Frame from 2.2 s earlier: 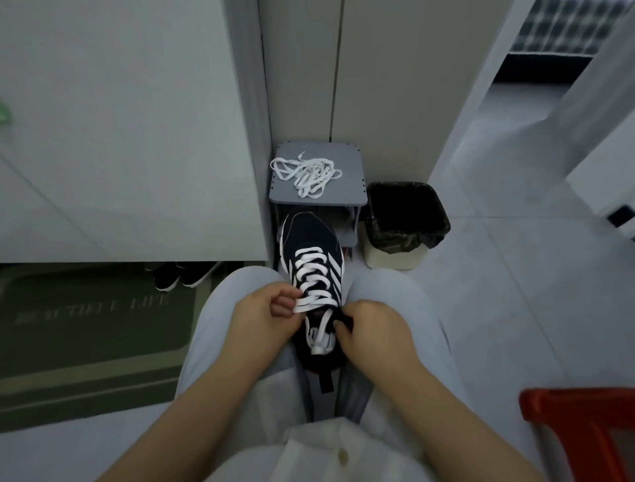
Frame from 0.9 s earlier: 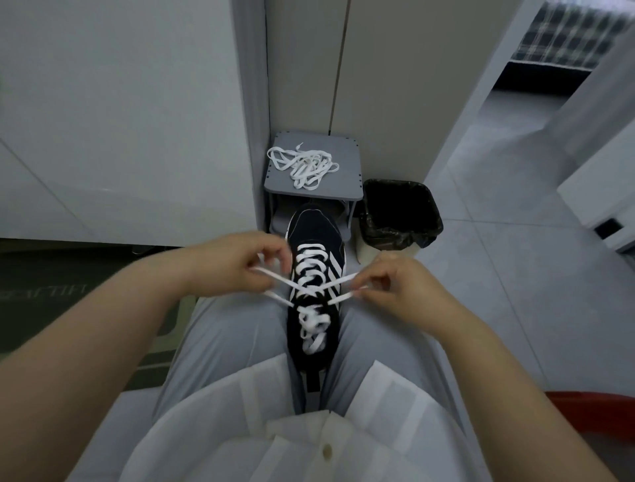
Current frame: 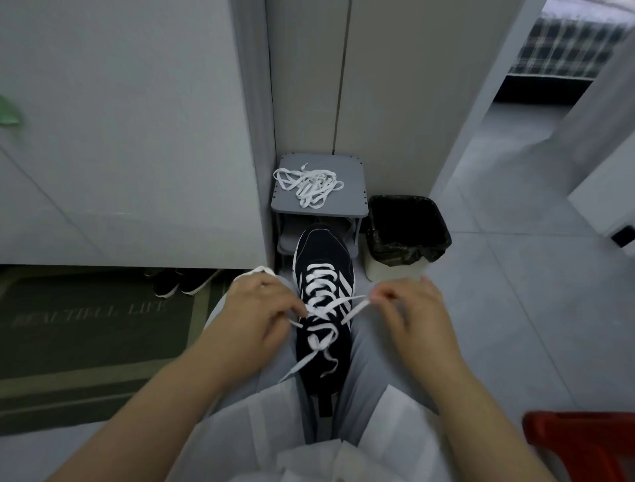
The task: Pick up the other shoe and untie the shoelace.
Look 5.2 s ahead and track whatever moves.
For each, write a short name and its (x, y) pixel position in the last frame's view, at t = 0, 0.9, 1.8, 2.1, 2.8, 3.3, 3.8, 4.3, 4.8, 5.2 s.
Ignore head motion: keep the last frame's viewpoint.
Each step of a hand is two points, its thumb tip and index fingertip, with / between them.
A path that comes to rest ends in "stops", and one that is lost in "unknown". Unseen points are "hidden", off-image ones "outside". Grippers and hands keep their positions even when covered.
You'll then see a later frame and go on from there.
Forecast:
left hand: (283, 313)/(306, 319) (192, 248)/(201, 252) (305, 300)/(314, 288) (313, 315)/(311, 316) (315, 303)/(308, 289) (295, 277)/(294, 288) (279, 310)/(286, 289) (217, 241)/(221, 249) (309, 320)/(298, 312) (246, 250)/(254, 265)
right hand: (374, 290)/(368, 298) (363, 303)/(360, 307) (405, 278)/(404, 281) (349, 290)/(333, 285) (324, 301)/(327, 308) (321, 302)/(325, 306) (367, 285)/(367, 284) (371, 290)/(365, 278) (375, 272)/(369, 281) (346, 319)/(342, 314)

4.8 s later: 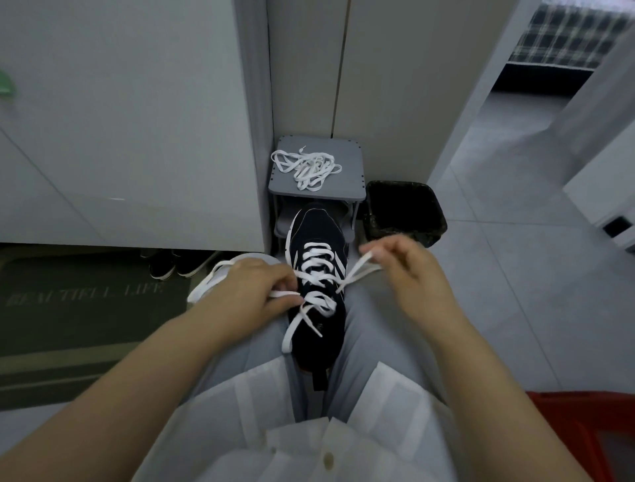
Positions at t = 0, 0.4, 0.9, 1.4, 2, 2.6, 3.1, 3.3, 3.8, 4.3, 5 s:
white shoelace: (314, 280) (314, 276) (324, 273) (318, 274) (319, 280) (320, 283) (320, 278) (313, 274) (320, 277) (312, 277) (306, 268)
left hand: (306, 294)/(295, 287) (245, 223)/(253, 237) (292, 278)/(291, 277) (287, 283)/(299, 249) (313, 278)/(307, 279) (298, 269)/(291, 256) (281, 244)/(281, 246) (227, 200)/(239, 210) (304, 273)/(300, 277) (240, 210)/(246, 212) (199, 191)/(202, 196)
right hand: (372, 247)/(366, 256) (342, 294)/(339, 290) (406, 243)/(412, 261) (339, 267)/(337, 262) (319, 276)/(326, 279) (339, 266)/(346, 270) (378, 260)/(376, 262) (373, 254)/(369, 241) (369, 251)/(365, 263) (342, 282)/(341, 278) (346, 277)/(339, 277)

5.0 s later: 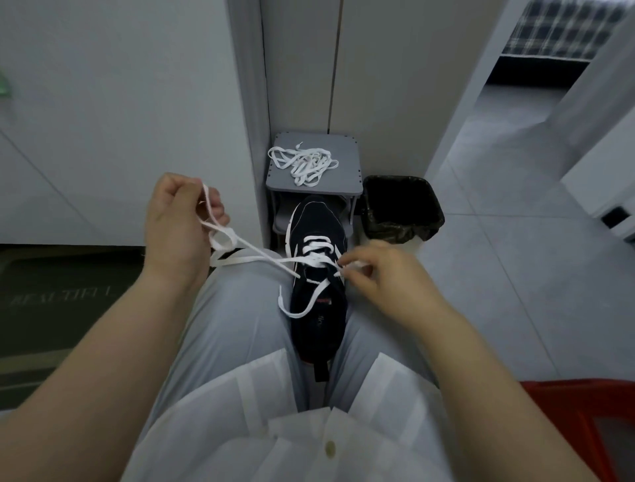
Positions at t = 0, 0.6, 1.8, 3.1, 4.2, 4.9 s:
white shoelace: (303, 259) (327, 263) (316, 267) stops
left hand: (196, 185)/(199, 190) (301, 271)/(291, 272) (310, 262)/(306, 262) (296, 259)/(291, 260) (218, 180)/(219, 189) (249, 196)/(255, 203)
right hand: (342, 268)/(335, 268) (400, 212)/(399, 217) (319, 263)/(325, 264) (351, 254)/(350, 255) (409, 204)/(408, 210) (419, 202)/(415, 204)

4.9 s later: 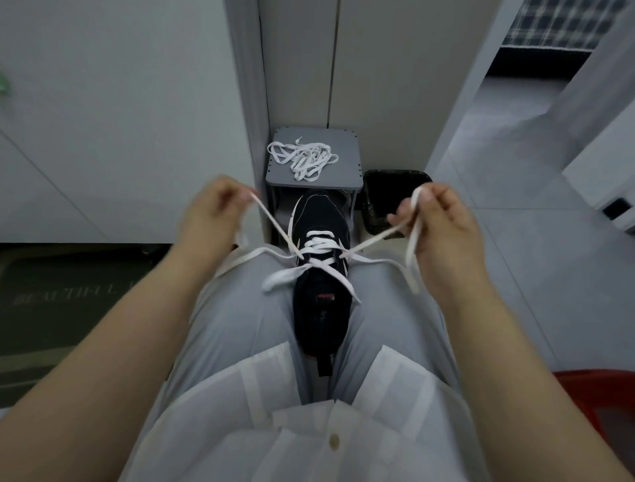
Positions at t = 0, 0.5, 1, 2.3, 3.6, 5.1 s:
white shoelace: (320, 256) (318, 252) (327, 251) (326, 250) (318, 252) (336, 254)
left hand: (249, 190)/(255, 198) (291, 257)/(282, 255) (297, 252)/(282, 265) (318, 277)/(310, 243) (311, 247)/(308, 243) (311, 233)/(314, 235)
right hand: (419, 193)/(416, 196) (352, 245)/(352, 250) (387, 231)/(396, 239) (364, 245)/(363, 247) (327, 242)/(328, 245) (353, 234)/(338, 228)

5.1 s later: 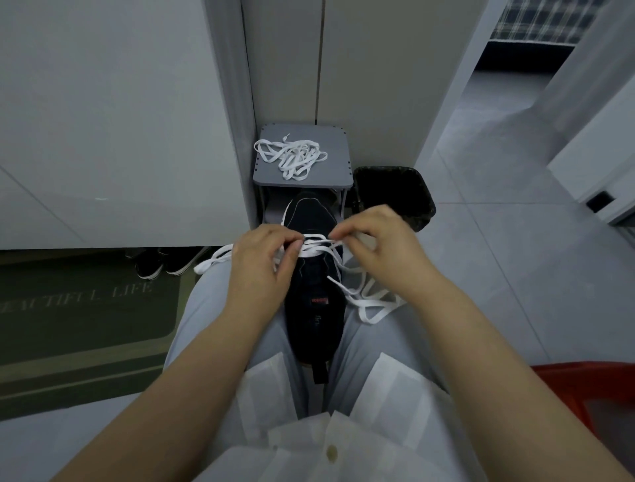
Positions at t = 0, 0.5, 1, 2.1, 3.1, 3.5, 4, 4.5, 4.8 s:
white shoelace: (327, 258) (326, 255) (330, 256) (331, 258) (345, 263) (375, 269) (363, 276) (326, 252) (317, 251)
left hand: (300, 238)/(304, 239) (301, 243)/(304, 246) (306, 247)/(303, 239) (277, 244)/(290, 243) (299, 249)/(304, 245) (321, 241)/(323, 226) (303, 245)/(298, 244) (304, 236)/(305, 245) (295, 245)/(299, 226)
right hand: (344, 237)/(329, 231) (337, 240)/(335, 240) (335, 235)/(327, 235) (343, 243)/(341, 242) (360, 225)/(352, 231) (425, 151)/(419, 150) (366, 243)/(364, 264) (326, 247)/(317, 238) (307, 237)/(307, 234)

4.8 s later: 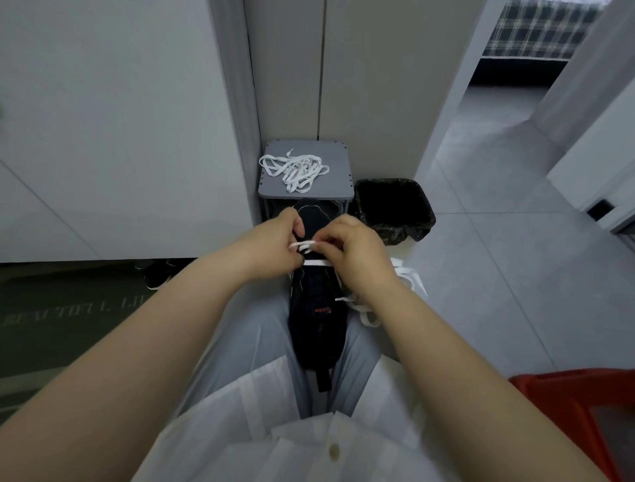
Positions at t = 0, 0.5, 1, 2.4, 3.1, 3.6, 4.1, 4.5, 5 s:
white shoelace: (319, 258) (336, 262) (337, 256) (340, 245) (340, 241) (356, 237) (353, 255) (339, 254) (336, 245)
left hand: (298, 253)/(302, 235) (272, 247)/(283, 250) (284, 223)/(294, 219) (281, 209)/(281, 218) (312, 227)/(307, 206) (298, 177)/(305, 180) (326, 238)/(337, 226) (313, 245)/(317, 240) (316, 230)/(314, 231)
right hand: (310, 245)/(310, 242) (339, 235)/(333, 231) (323, 200)/(317, 215) (354, 206)/(352, 207) (337, 190)/(337, 205) (374, 216)/(367, 217) (392, 251)/(364, 225) (346, 265)/(339, 265) (323, 247)/(321, 211)

